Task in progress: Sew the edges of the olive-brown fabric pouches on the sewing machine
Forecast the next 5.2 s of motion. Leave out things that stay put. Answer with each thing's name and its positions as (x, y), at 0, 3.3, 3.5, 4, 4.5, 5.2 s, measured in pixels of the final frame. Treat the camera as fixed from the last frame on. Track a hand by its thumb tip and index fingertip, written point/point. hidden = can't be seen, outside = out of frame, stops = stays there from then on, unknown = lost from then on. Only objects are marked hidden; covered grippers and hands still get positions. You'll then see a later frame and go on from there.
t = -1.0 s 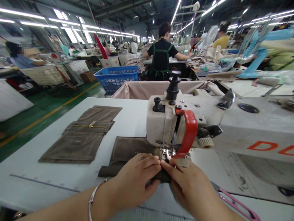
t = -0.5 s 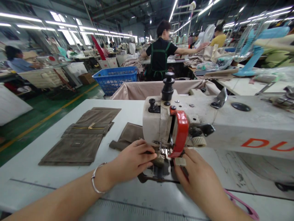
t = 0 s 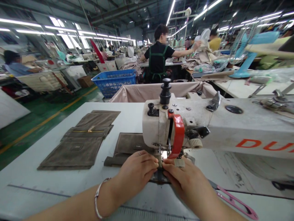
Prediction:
olive-brown zippered fabric pouch: (73, 149) (48, 161) (1, 189) (103, 218) hidden hidden
left hand: (159, 167)/(161, 168) (94, 145)/(88, 147) (78, 144)/(74, 150) (129, 165)/(125, 154) (122, 218)/(128, 194) outside/(127, 210)
right hand: (168, 170)/(162, 169) (152, 198)/(140, 196) (147, 200)/(139, 193) (157, 217)/(143, 220) (145, 215)/outside outside

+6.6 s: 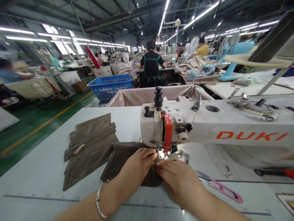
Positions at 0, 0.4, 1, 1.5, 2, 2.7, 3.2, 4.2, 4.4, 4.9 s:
pink thread snips: (221, 187) (221, 187) (221, 187) (221, 187) (216, 186) (178, 174) (179, 174) (185, 191) (196, 171) (196, 171)
left hand: (152, 162)/(160, 160) (153, 163)/(160, 161) (153, 186)/(159, 168) (150, 173)/(159, 165) (150, 182)/(161, 173) (154, 171)/(160, 171) (154, 173)/(160, 175) (152, 180)/(155, 176) (148, 178)/(160, 167) (154, 185)/(164, 176)
right hand: (164, 174)/(155, 173) (166, 174)/(156, 174) (189, 177)/(170, 173) (168, 178)/(164, 178) (217, 189)/(206, 178) (169, 172)/(162, 171) (171, 174)/(166, 178) (176, 196)/(170, 181) (168, 200)/(160, 188) (168, 194)/(159, 192)

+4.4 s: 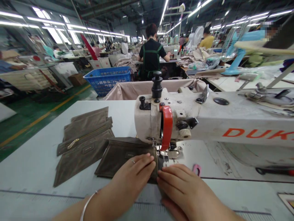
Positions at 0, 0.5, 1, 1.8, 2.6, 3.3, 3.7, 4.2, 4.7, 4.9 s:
olive-brown zippered fabric pouch: (128, 159) (129, 159) (130, 149) (130, 145) (131, 134) (128, 157) (133, 186) (137, 177) (137, 180) (138, 180)
left hand: (145, 174)/(157, 163) (150, 181)/(161, 172) (152, 166)/(159, 160) (151, 168)/(156, 167) (150, 148)/(154, 149) (139, 151)/(143, 142) (149, 176)/(157, 159) (153, 196)/(157, 171) (136, 219)/(148, 212) outside
right hand: (164, 197)/(156, 185) (165, 191)/(155, 188) (162, 180)/(154, 177) (168, 173)/(154, 165) (164, 170)/(156, 158) (168, 172)/(153, 162) (162, 178)/(151, 172) (173, 171)/(165, 162) outside outside

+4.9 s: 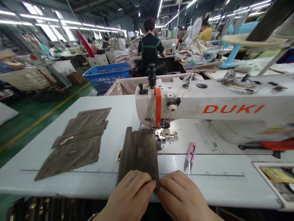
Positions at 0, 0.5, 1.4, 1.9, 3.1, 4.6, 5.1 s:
olive-brown zippered fabric pouch: (140, 157) (141, 158) (140, 154) (141, 153) (140, 153) (139, 150) (139, 137)
pink thread snips: (190, 157) (190, 157) (168, 185) (168, 185) (182, 187) (202, 156) (202, 156)
left hand: (149, 191)/(156, 187) (149, 188)/(158, 188) (151, 173)/(154, 178) (151, 172)/(154, 176) (151, 177)/(160, 177) (151, 178)/(154, 179) (151, 161)/(154, 160)
right hand: (161, 192)/(157, 194) (174, 200)/(166, 199) (165, 185)/(164, 194) (167, 185)/(165, 193) (177, 186)/(173, 185) unknown

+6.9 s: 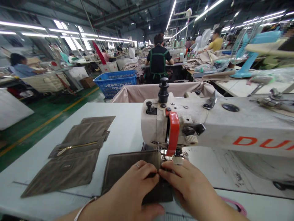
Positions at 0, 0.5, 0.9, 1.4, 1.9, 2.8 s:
olive-brown zippered fabric pouch: (136, 178) (135, 176) (133, 176) (134, 159) (134, 147) (134, 149)
left hand: (163, 209)/(162, 179) (161, 200)/(166, 185) (157, 200)/(165, 187) (157, 178)/(162, 168) (153, 166)/(158, 160) (161, 163)/(163, 165)
right hand: (172, 175)/(158, 172) (175, 183)/(164, 186) (170, 182)/(161, 181) (175, 175)/(159, 165) (177, 164)/(172, 163) (169, 168)/(162, 167)

